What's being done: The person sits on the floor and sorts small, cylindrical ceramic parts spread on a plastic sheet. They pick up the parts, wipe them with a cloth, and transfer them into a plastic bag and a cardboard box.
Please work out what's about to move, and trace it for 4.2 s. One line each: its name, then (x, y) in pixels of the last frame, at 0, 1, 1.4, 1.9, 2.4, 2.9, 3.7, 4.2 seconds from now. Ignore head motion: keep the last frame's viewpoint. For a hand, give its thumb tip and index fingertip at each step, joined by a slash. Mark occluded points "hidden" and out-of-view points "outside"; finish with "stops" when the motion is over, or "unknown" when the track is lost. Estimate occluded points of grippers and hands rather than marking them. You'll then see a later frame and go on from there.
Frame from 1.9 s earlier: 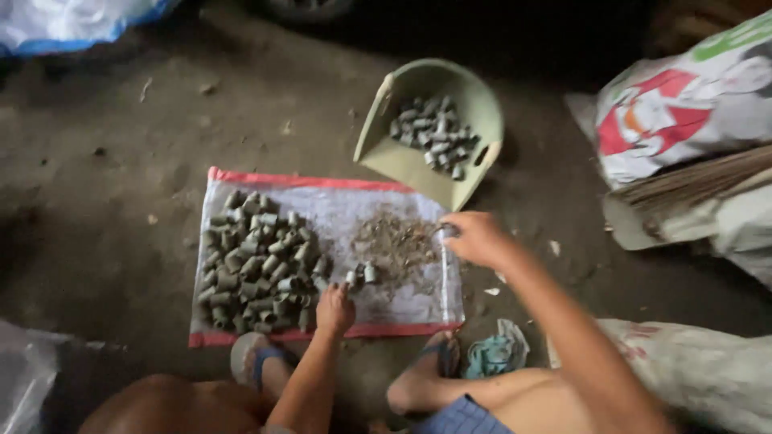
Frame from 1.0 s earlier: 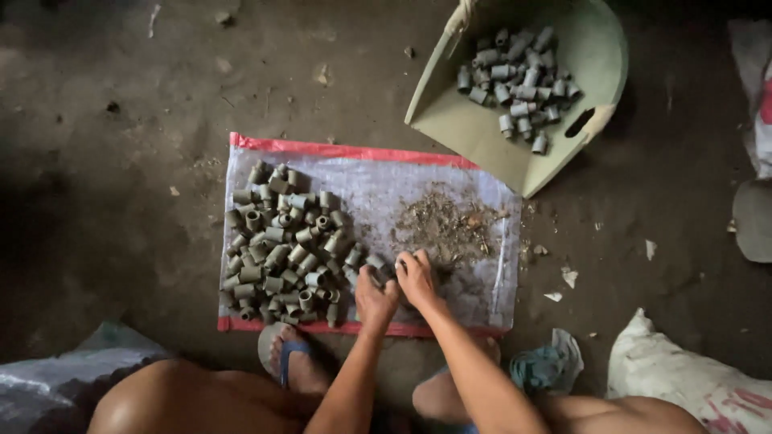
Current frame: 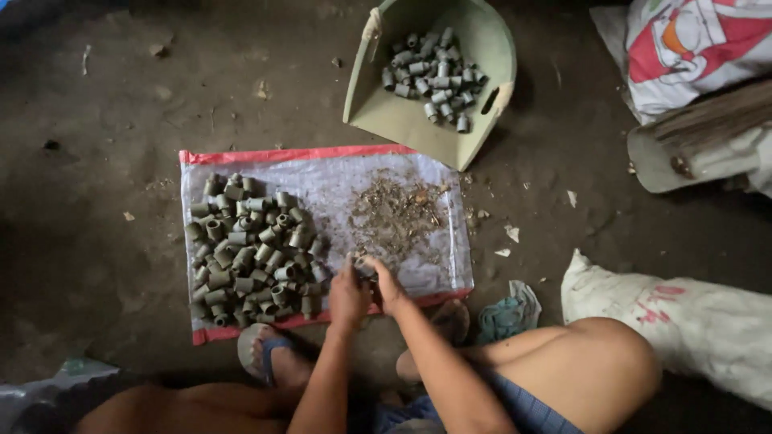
small gray pipe fitting: hidden hidden hidden hidden (305, 269) (399, 286) hidden hidden
left hand: (363, 279)/(350, 257) (324, 293)/(327, 280) (355, 296)/(335, 284) (318, 281)/(309, 262) (320, 268)/(309, 256) (388, 291)/(379, 256) (313, 300)/(284, 283) (284, 292)/(272, 284)
right hand: (361, 258)/(357, 256) (398, 287)/(396, 286) (395, 309)/(396, 303) (407, 283)/(391, 294) (431, 273)/(392, 281) (424, 270)/(402, 275) (448, 212)/(443, 224) (388, 312)/(391, 302)

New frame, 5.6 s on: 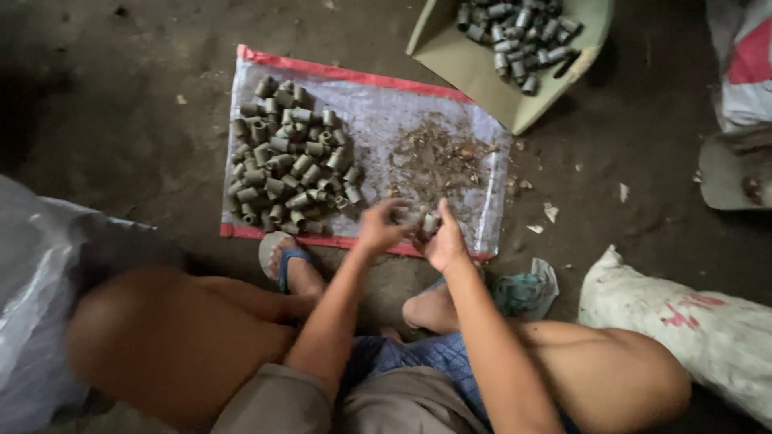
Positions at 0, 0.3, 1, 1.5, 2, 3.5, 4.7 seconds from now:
small gray pipe fitting: (431, 224) (408, 221) (407, 232) (424, 269) hidden hidden hidden
pale gray-green pipe fitting: hidden hidden hidden hidden (405, 201) (458, 203) hidden
left hand: (406, 224)/(401, 199) (373, 200)/(364, 188) (394, 243)/(390, 217) (327, 224)/(299, 225) (387, 218)/(391, 200) (419, 270)/(422, 260) (418, 241)/(415, 241)
right hand: (440, 198)/(421, 208) (412, 201)/(411, 211) (411, 211)/(415, 218) (424, 273)/(421, 258) (412, 281)/(417, 264) (455, 208)/(464, 200) (422, 232)/(413, 238)

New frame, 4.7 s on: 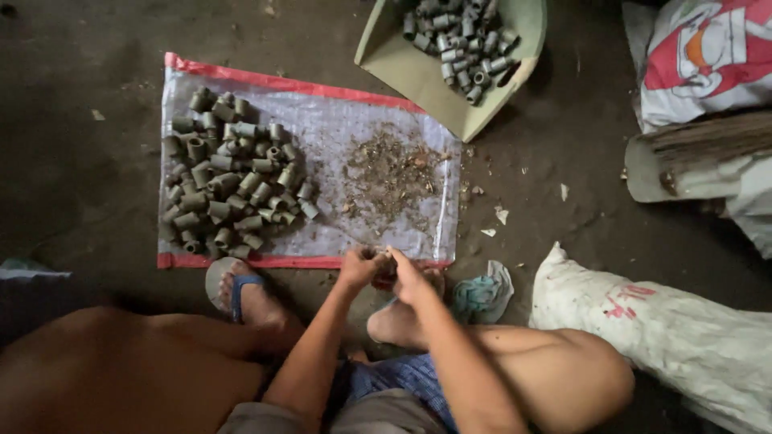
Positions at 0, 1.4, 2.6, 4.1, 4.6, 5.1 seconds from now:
gray-green pipe fitting: (381, 259) (364, 233) (383, 251) (456, 178) hidden hidden
left hand: (383, 250)/(379, 251) (358, 241)/(338, 217) (303, 224)/(288, 205) (311, 226)/(293, 208) (310, 223)/(302, 197) (306, 225)/(301, 205)
right hand: (386, 242)/(377, 248) (365, 215)/(358, 222) (387, 226)/(380, 241) (471, 168)/(453, 174) (381, 249)/(381, 247) (384, 263)/(385, 260)

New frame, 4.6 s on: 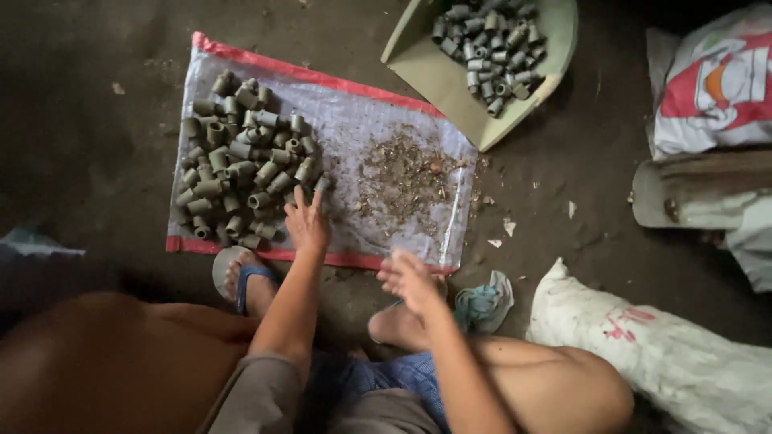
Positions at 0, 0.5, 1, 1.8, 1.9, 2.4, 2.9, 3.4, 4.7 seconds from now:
light blue-gray pipe fitting: (322, 205) (316, 208) (404, 251) hidden hidden hidden hidden hidden hidden
gray-green pipe fitting: hidden hidden (343, 218) (347, 229) (379, 236) hidden hidden hidden hidden
left hand: (324, 220)/(319, 194) (320, 221)/(318, 201) (394, 252)/(390, 233) (352, 228)/(355, 217) (380, 242)/(382, 227) (320, 219)/(294, 195) (284, 218)/(262, 195) (277, 212)/(279, 202) (333, 220)/(325, 214)
right hand: (396, 254)/(395, 251) (396, 267)/(396, 263) (407, 228)/(403, 234) (462, 189)/(440, 202) (413, 219)/(407, 226) (546, 140)/(524, 149) (389, 256)/(389, 254) (390, 259)/(389, 256) (488, 184)/(464, 183)

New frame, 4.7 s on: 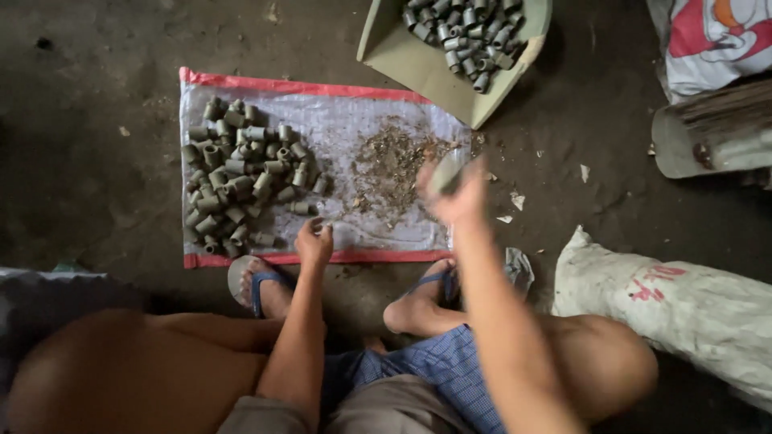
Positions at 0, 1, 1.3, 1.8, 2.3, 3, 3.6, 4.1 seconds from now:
gray-green pipe fitting: hidden hidden (402, 249) (388, 268) (386, 263) (397, 260) hidden hidden
dark gray pipe fitting: hidden hidden hidden hidden (262, 200) (399, 248) hidden hidden
left hand: (328, 223)/(320, 218) (305, 204)/(291, 193) (356, 227)/(347, 214) (240, 208)/(214, 197) (276, 201)/(260, 193) (404, 240)/(393, 213) (308, 223)/(283, 215) (287, 234)/(272, 222)
right hand: (462, 163)/(441, 165) (394, 237)/(386, 242) (400, 228)/(392, 231) (383, 248)/(385, 249) (384, 240)/(382, 246) (407, 228)/(398, 233) (444, 169)/(423, 181) (388, 250)/(387, 249)

